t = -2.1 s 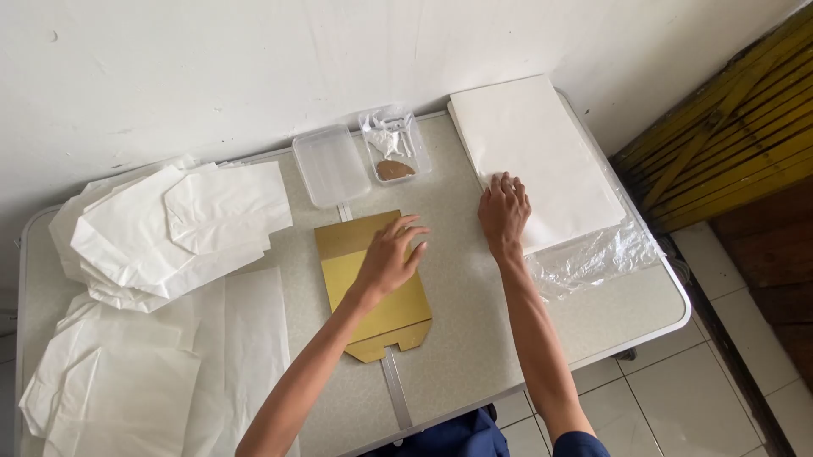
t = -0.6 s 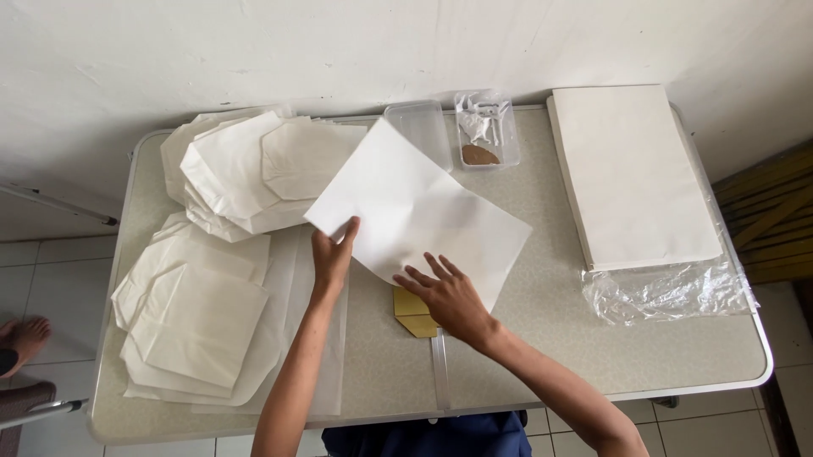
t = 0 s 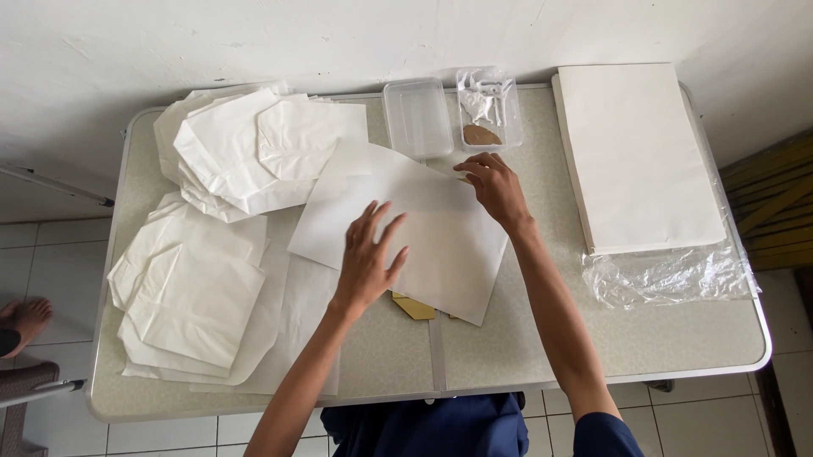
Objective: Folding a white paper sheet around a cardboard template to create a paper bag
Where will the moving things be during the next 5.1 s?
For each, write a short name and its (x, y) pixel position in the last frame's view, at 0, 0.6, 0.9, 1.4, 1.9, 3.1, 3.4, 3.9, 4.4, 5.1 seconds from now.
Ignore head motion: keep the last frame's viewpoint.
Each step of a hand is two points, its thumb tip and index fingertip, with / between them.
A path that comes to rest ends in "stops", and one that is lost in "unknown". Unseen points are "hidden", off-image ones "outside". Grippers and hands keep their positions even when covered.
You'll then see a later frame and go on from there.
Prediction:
white paper sheet: (404, 231) (402, 235) (408, 237) (437, 251) (436, 251) (449, 254) (447, 255) (439, 257) stops
gold cardboard template: (414, 306) (413, 314) (501, 185) (589, 88) (461, 213) (456, 226) (454, 229) (452, 232) (446, 228) (447, 226)
left hand: (406, 248)/(406, 216) (428, 256)/(422, 214) (435, 256)/(423, 217) (444, 262)/(439, 225) (415, 249)/(416, 217) (412, 251)/(409, 217) (407, 253)/(407, 217) (437, 263)/(427, 218) stops
right hand: (468, 175)/(458, 169) (473, 187)/(466, 178) (537, 153)/(526, 146) (728, 75)/(700, 55) (499, 137)/(485, 134) (444, 201)/(456, 172) (441, 207)/(449, 176) (477, 205)/(477, 184) (456, 218)/(469, 183) (456, 214)/(470, 180)

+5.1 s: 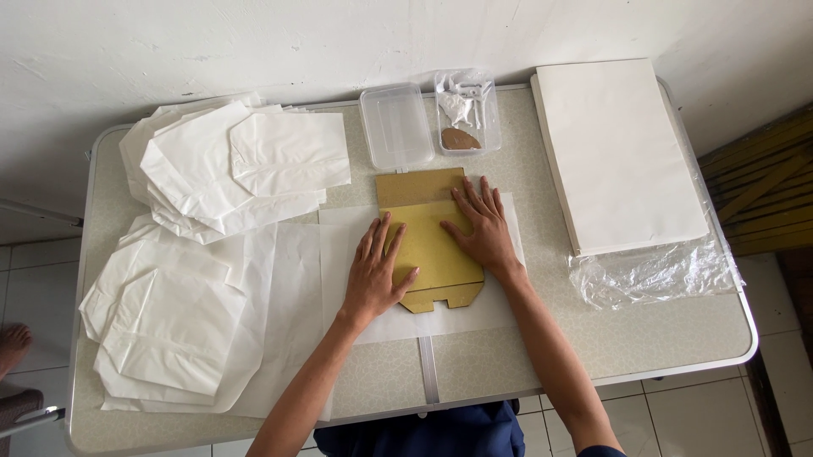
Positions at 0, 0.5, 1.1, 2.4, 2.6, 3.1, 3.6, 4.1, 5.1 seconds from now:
white paper sheet: (422, 269) (422, 269) (422, 269) (422, 269) (422, 266) (421, 266) (430, 265) (429, 265) (457, 260)
left hand: (417, 273)/(406, 227) (417, 271)/(406, 227) (418, 271)/(405, 227) (442, 268)/(445, 224) (465, 279)/(461, 228) (463, 281)/(460, 229) (447, 252)/(439, 210) (347, 256)/(319, 247) (433, 231)/(427, 238)
right hand: (439, 223)/(451, 188) (440, 222)/(451, 187) (440, 223)/(452, 187) (495, 242)/(520, 222) (495, 242)/(518, 226) (492, 241)/(517, 210) (457, 254)/(430, 216) (433, 254)/(425, 227) (445, 259)/(451, 205)

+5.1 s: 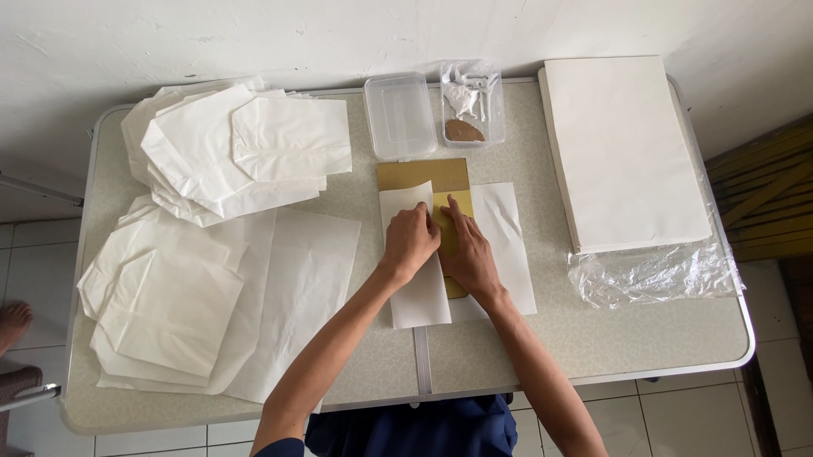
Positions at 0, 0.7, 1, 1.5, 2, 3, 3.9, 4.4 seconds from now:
white paper sheet: (455, 254) (456, 254) (458, 255) (455, 254) (451, 254) (450, 257) (438, 260) (439, 260)
gold cardboard template: (432, 226) (431, 225) (432, 226) (435, 224) (431, 224) (424, 229) (414, 232) (415, 233)
left hand: (432, 224)/(426, 230) (433, 215)/(431, 226) (430, 224)/(433, 213) (430, 232)/(422, 197) (378, 216)/(369, 183) (433, 254)/(415, 215) (421, 260)/(406, 217) (413, 255)/(408, 217)
right hand: (443, 252)/(450, 198) (446, 249)/(445, 202) (437, 252)/(434, 217) (447, 234)/(442, 208) (440, 241)/(437, 216) (435, 262)/(434, 215) (428, 256)/(425, 218) (423, 253)/(428, 225)

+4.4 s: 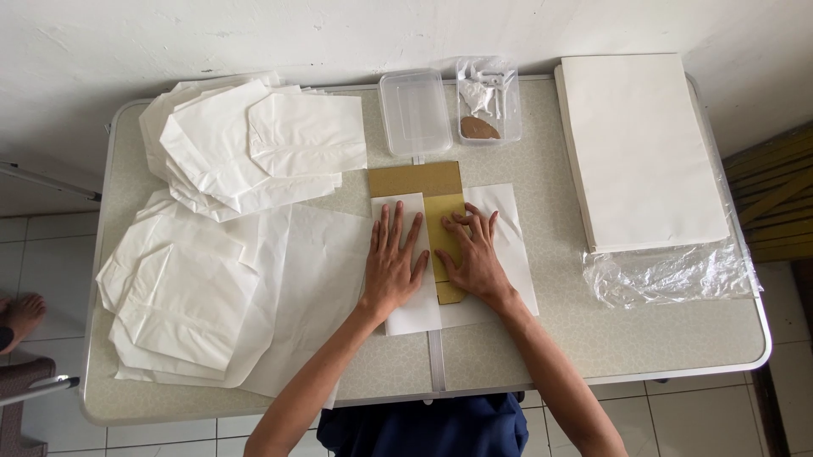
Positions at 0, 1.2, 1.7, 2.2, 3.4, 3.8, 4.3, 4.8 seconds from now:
left hand: (428, 252)/(423, 214) (426, 254)/(418, 223) (392, 237)/(368, 207) (396, 276)/(374, 243) (399, 349)/(388, 337) (417, 320)/(392, 282) (393, 336)/(389, 319) (393, 260)/(377, 234)
right hand: (437, 250)/(442, 222) (383, 209)/(376, 209) (385, 214)/(372, 206) (385, 214)/(372, 207) (382, 212)/(368, 204) (383, 212)/(373, 207) stops

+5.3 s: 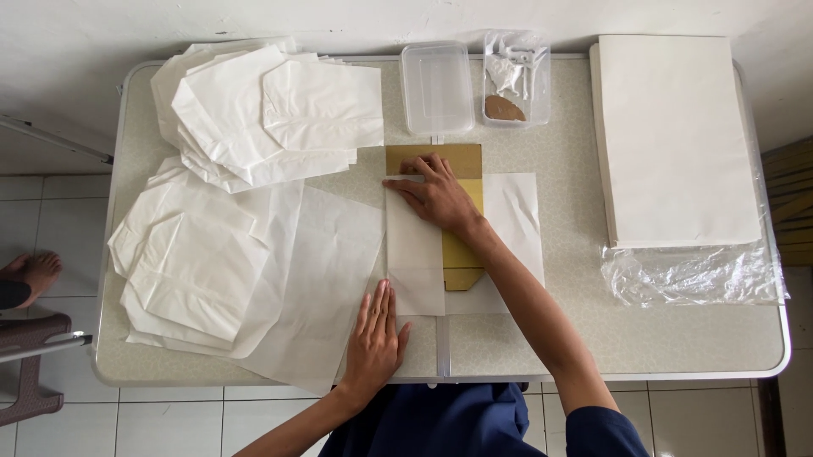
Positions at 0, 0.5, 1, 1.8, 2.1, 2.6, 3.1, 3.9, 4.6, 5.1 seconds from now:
left hand: (411, 323)/(393, 288) (409, 300)/(399, 279) (418, 222)/(422, 193) (416, 221)/(425, 183) (417, 221)/(425, 183) (420, 220)/(424, 181) (420, 222)/(429, 184) (425, 222)/(429, 176) stops
right hand: (397, 189)/(384, 182) (401, 188)/(384, 182) (424, 169)/(396, 156) (529, 92)/(506, 76) (533, 97)/(502, 89) (456, 182)/(440, 178) (457, 182)/(440, 175) (466, 194)/(438, 206) (468, 192)/(437, 201) (471, 187)/(440, 195)

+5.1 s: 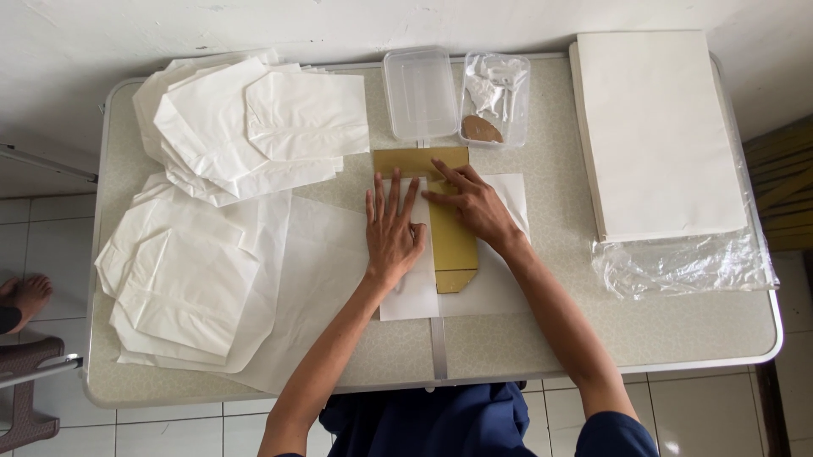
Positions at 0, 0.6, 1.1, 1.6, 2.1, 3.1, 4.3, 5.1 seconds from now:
right hand: (458, 189)/(428, 198) (457, 190)/(427, 192) (470, 204)/(434, 222) (491, 108)/(485, 95) (484, 109)/(486, 90) (455, 207)/(429, 220) (457, 208)/(428, 230) (510, 121)/(493, 114)

